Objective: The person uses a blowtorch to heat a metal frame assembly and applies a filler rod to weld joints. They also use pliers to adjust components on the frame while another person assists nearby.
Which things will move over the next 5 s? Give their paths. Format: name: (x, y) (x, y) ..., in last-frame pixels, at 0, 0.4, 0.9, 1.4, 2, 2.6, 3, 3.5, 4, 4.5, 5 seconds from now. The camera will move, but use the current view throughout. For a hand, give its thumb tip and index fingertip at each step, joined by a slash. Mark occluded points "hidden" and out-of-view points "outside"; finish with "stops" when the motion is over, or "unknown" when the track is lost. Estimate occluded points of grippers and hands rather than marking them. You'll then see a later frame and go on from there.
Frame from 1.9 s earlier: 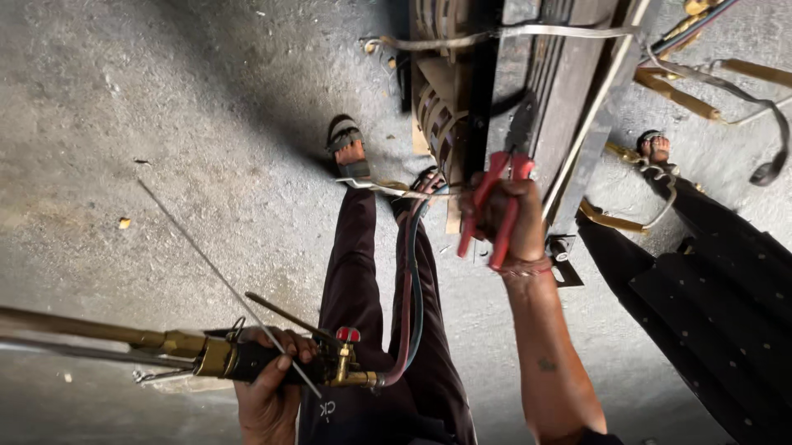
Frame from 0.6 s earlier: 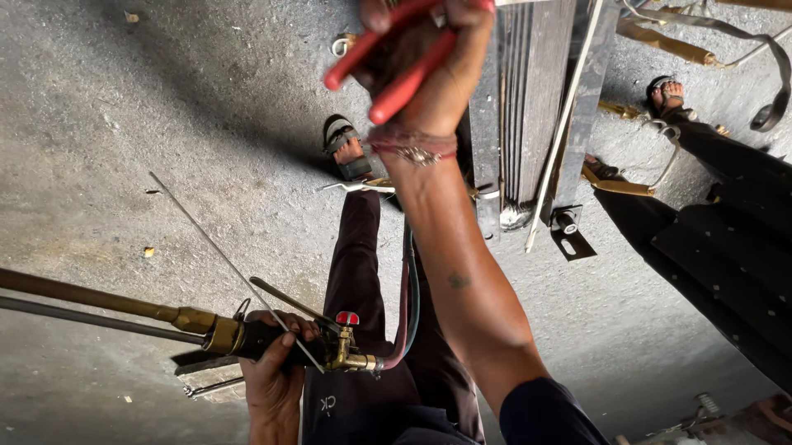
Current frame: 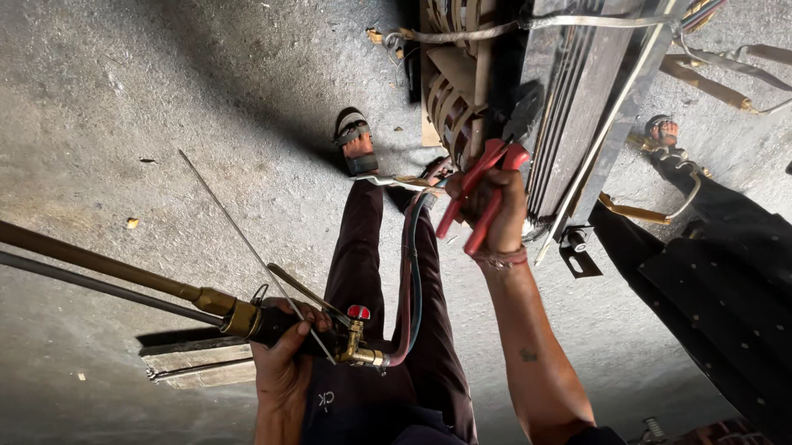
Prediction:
brass gas blowtorch: (213, 303) (214, 297) (206, 304) (218, 296) (217, 288) (221, 293) (214, 293) (218, 287) (220, 283) stops
red-handled pliers: (504, 152) (498, 138) (542, 137) (507, 118) (532, 139) (545, 145) (531, 154) (557, 122) (555, 152) (569, 119) (592, 120)
right hand: (498, 163)/(468, 163) (491, 159)/(463, 163) (508, 172)/(492, 159) (488, 139)/(474, 137) (505, 165)/(490, 163) (532, 171)/(520, 177) (518, 177)/(498, 177) (552, 147)/(531, 141) (531, 193)/(517, 176) (552, 156)/(543, 148) (576, 153)/(564, 154)

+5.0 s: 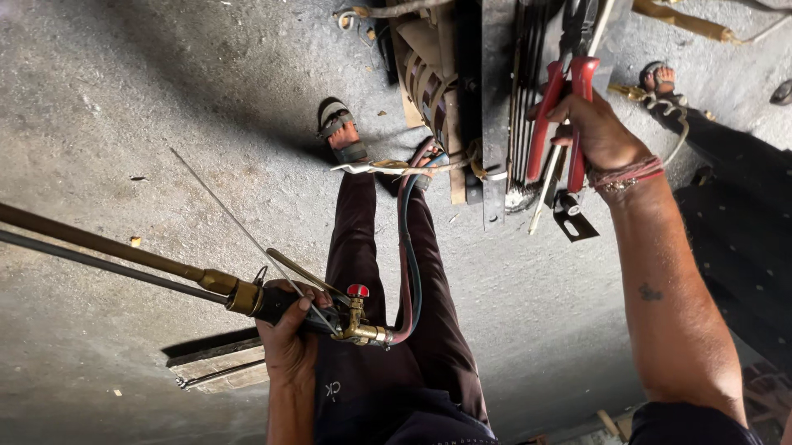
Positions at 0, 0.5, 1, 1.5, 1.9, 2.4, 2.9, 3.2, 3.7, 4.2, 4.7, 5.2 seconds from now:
brass gas blowtorch: (218, 282) (220, 280) (226, 277) (223, 277) (230, 274) (230, 274) (230, 275) (229, 275) (234, 272) (232, 275) (234, 275) (239, 271)
thin metal filler rod: (254, 241) (255, 238) (260, 236) (257, 235) (263, 235) (263, 236) (262, 236) (260, 236) (263, 231) (261, 234) (262, 237) (269, 236)
red-handled pliers: (572, 72) (583, 71) (586, 67) (595, 74) (568, 86) (611, 110) (557, 74) (564, 52) (559, 59) stops
bent metal strip with looped end: outside outside outside outside outside outside outside outside (711, 12) (701, 25) (704, 22) (705, 36)
right hand: (559, 109)/(547, 113) (571, 108)/(577, 83) (575, 94)/(581, 76) (585, 103)/(592, 91) (563, 127)/(539, 102) (555, 156)/(548, 136) (544, 113)/(543, 93) (543, 100)/(589, 58) (542, 99)/(563, 77) (551, 97)/(556, 87) (545, 94)/(551, 86) (540, 81)/(564, 72)

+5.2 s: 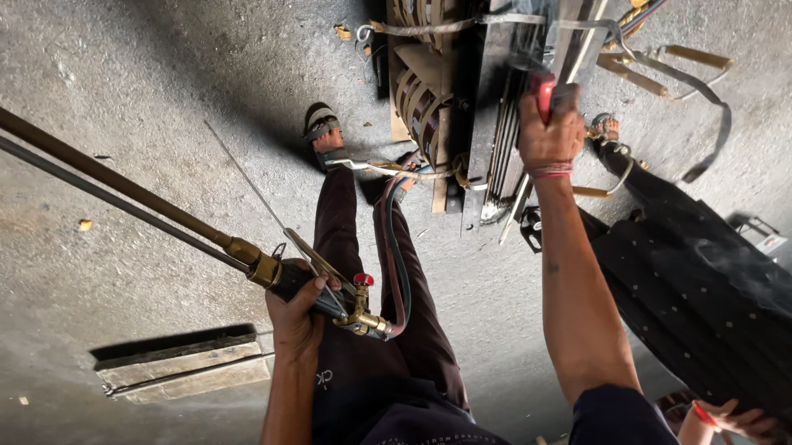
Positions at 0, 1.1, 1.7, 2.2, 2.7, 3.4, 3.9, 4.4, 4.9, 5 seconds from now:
brass gas blowtorch: (243, 251) (254, 254) (258, 269) (237, 284) (236, 279) (242, 283) (258, 293) (260, 292) (252, 273) (249, 269)
thin metal filler rod: (276, 219) (279, 216) (281, 228) (253, 240) (259, 238) (263, 233) (279, 249) (291, 255) (281, 240) (279, 236)
red-handled pliers: (542, 87) (533, 89) (507, 98) (522, 66) (552, 89) (726, 329) (617, 149) (627, 116) (542, 105) (546, 91)
bent metal strip with looped end: (665, 69) (674, 87) (666, 88) (728, 40) outside stops
left hand: (324, 281)/(309, 269) (337, 277)/(320, 266) (344, 286)/(325, 274) (326, 293)/(309, 286) (326, 295)/(308, 285) (333, 298)/(315, 288) (344, 306)/(326, 298) (346, 314)/(328, 303) (334, 298)/(317, 286) (332, 296)/(315, 284)
right hand: (528, 100)/(547, 95) (509, 105)/(537, 113) (484, 102)/(519, 111) (511, 84)/(525, 80) (519, 125)/(535, 89) (762, 362)/(781, 349) (566, 183)/(579, 181) (595, 131)/(624, 100) (529, 130)/(527, 107) (533, 119)/(530, 101)

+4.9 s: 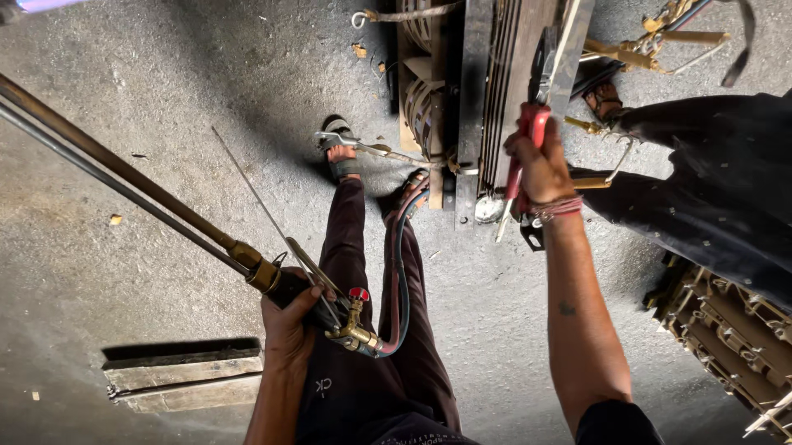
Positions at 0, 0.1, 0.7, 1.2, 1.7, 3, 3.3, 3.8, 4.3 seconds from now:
brass gas blowtorch: (244, 255) (241, 251) (234, 242) (237, 239) (231, 234) (228, 228) stops
thin metal filler rod: (275, 226) (274, 223) (266, 214) (269, 211) (261, 204) (257, 199) stops
red-handled pliers: (535, 116) (540, 104) (542, 93) (547, 91) (538, 87) (549, 92) (548, 94) (542, 88) (542, 98)
bent metal strip with looped end: (746, 15) (746, 15) (687, 1) (670, 15) (711, 26) (699, 29) (691, 40) (679, 57) (737, 30)
left hand: (320, 288)/(305, 276) (318, 286)/(304, 274) (312, 276)/(299, 266) (312, 274)/(301, 265) (308, 269)/(295, 260) (306, 262)/(291, 250) (308, 260)/(294, 249) stops
right hand: (522, 139)/(521, 119) (527, 130)/(525, 114) (532, 117)/(547, 94) (536, 110)/(529, 112) (521, 101)/(562, 98) (533, 110)/(567, 104) (533, 110)/(556, 109) (523, 106)/(568, 94) (518, 113)/(532, 113)

